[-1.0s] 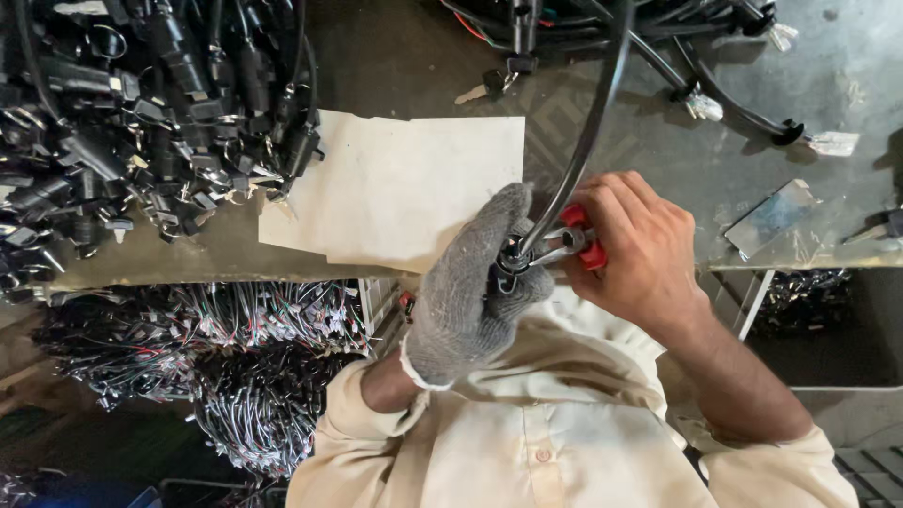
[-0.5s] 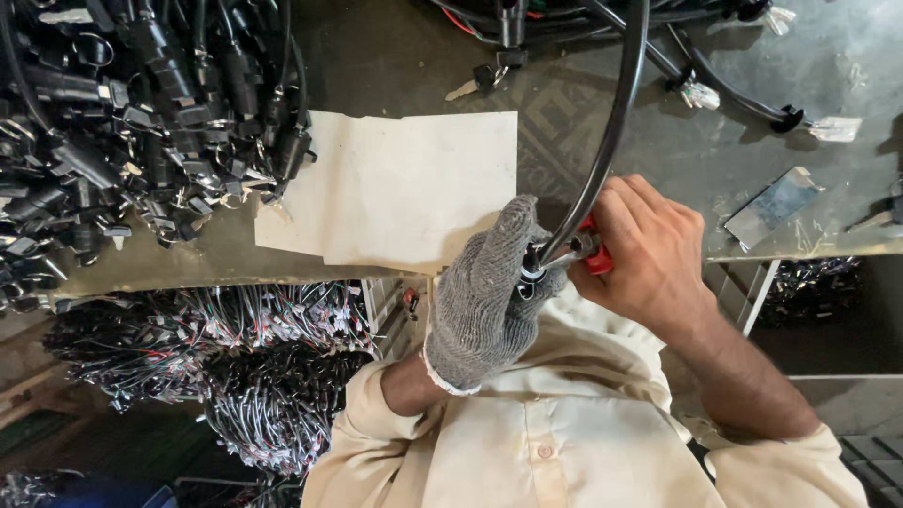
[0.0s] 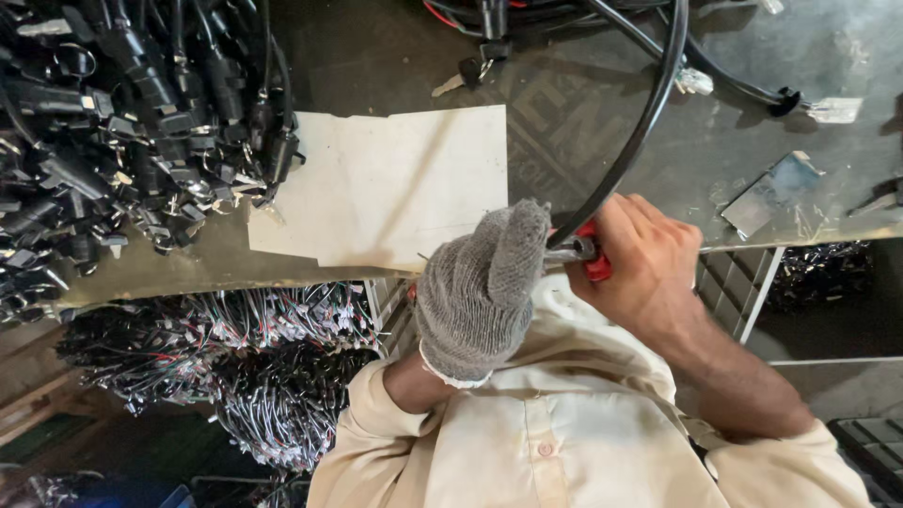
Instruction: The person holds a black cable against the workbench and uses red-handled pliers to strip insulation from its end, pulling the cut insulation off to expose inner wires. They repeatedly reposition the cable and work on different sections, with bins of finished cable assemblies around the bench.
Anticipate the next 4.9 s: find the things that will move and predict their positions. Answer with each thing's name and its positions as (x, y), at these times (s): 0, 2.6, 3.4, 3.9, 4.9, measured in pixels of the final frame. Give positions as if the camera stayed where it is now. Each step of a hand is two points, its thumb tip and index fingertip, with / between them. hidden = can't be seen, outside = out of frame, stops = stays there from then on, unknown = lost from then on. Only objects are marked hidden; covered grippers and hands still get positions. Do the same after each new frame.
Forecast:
red-handled needle-nose pliers: (591, 251) (588, 157) stops
black cable with key switch: hidden hidden (725, 130) (461, 309) (523, 256)
left hand: (515, 268)/(525, 212) (448, 207)/(427, 163) (555, 259)/(573, 245) (382, 248)/(427, 242) (528, 249)/(567, 240)
right hand: (580, 252)/(584, 210) outside (674, 206)/(617, 238) (484, 324)/(495, 306) outside/(874, 38)

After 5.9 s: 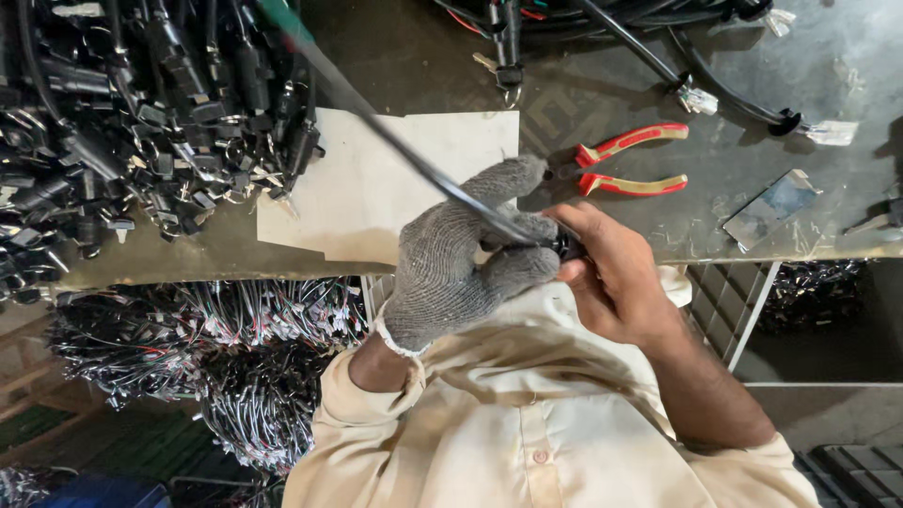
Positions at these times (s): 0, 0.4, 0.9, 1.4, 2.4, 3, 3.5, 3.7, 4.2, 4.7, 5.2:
red-handled needle-nose pliers: (600, 168) (600, 168) (600, 168) (600, 168) (581, 237) (584, 252) (570, 247) (583, 251) (570, 192) (591, 157) (591, 157)
black cable with key switch: (449, 186) (444, 206) (409, 290) (460, 131) (611, 203) (603, 163) (604, 150) (646, 228) (479, 158) hidden hidden
black cable with key switch: (505, 35) (505, 35) (505, 35) (505, 35) (505, 35) (505, 35) (505, 35) (505, 35) (505, 35) (505, 35) (604, 183)
left hand: (543, 267)/(529, 215) (542, 274)/(541, 243) (533, 348)/(550, 309) (488, 220)/(507, 179) (531, 321)/(511, 231) (519, 267)/(499, 214) (531, 275)/(520, 208) (544, 319)/(561, 235) (452, 220)/(393, 161) (423, 174)/(352, 92) (556, 284)/(568, 255)
right hand: (556, 257)/(550, 212) (546, 267)/(533, 261) (552, 329)/(505, 287) (519, 275)/(558, 183) (524, 240)/(574, 217) (574, 256)/(591, 228) (546, 246)/(569, 226) (531, 248)/(562, 224) (539, 222)/(582, 163) outside (660, 165)/(610, 142)

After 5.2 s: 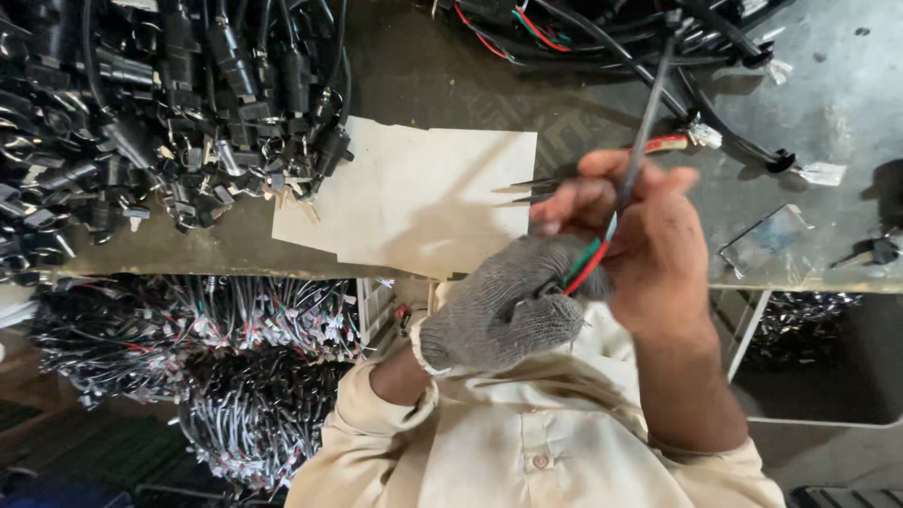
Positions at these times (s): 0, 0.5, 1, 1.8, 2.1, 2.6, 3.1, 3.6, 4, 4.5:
black cable with key switch: (621, 205) (545, 302) (616, 312) (498, 202) (484, 247) (448, 231) (496, 159) (474, 196) (465, 236) (495, 143)
left hand: (565, 299)/(577, 273) (437, 235)/(512, 212) (592, 337)/(600, 308) (534, 256)/(537, 220) (554, 274)/(547, 231) (562, 270)/(544, 235) (560, 272)/(562, 232) (571, 286)/(585, 246) (551, 313)/(562, 289) (511, 223)/(528, 198)
right hand: (674, 191)/(627, 168) (548, 320)/(546, 294) (638, 339)/(595, 282) (550, 264)/(539, 225) (564, 256)/(583, 206) (575, 265)/(574, 225) (582, 256)/(564, 244) (562, 268)/(544, 263) (555, 314)/(522, 281) (552, 257)/(600, 177)

